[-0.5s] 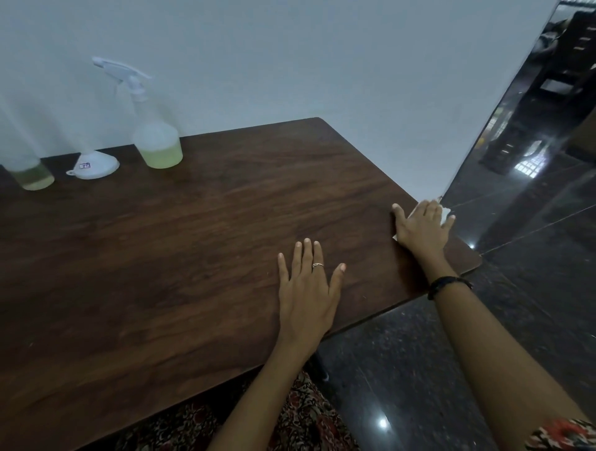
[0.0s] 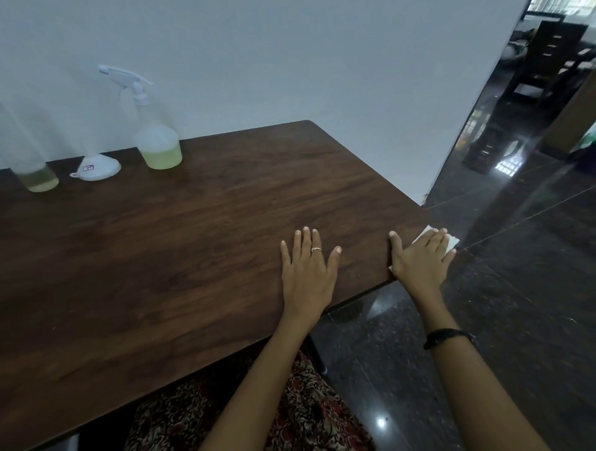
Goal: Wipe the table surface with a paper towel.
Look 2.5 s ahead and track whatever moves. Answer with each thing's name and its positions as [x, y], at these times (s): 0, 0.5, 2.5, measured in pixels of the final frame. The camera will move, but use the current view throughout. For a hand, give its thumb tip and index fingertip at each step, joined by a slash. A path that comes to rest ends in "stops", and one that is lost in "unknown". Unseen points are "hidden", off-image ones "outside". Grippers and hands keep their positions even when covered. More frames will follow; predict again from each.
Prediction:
white paper towel: [428, 248] [368, 271] [313, 164]
left hand: [342, 248]/[313, 227] [279, 249]/[278, 236] [278, 143]/[300, 142]
right hand: [393, 234]/[438, 231] [337, 263]/[362, 250] [329, 148]/[307, 157]

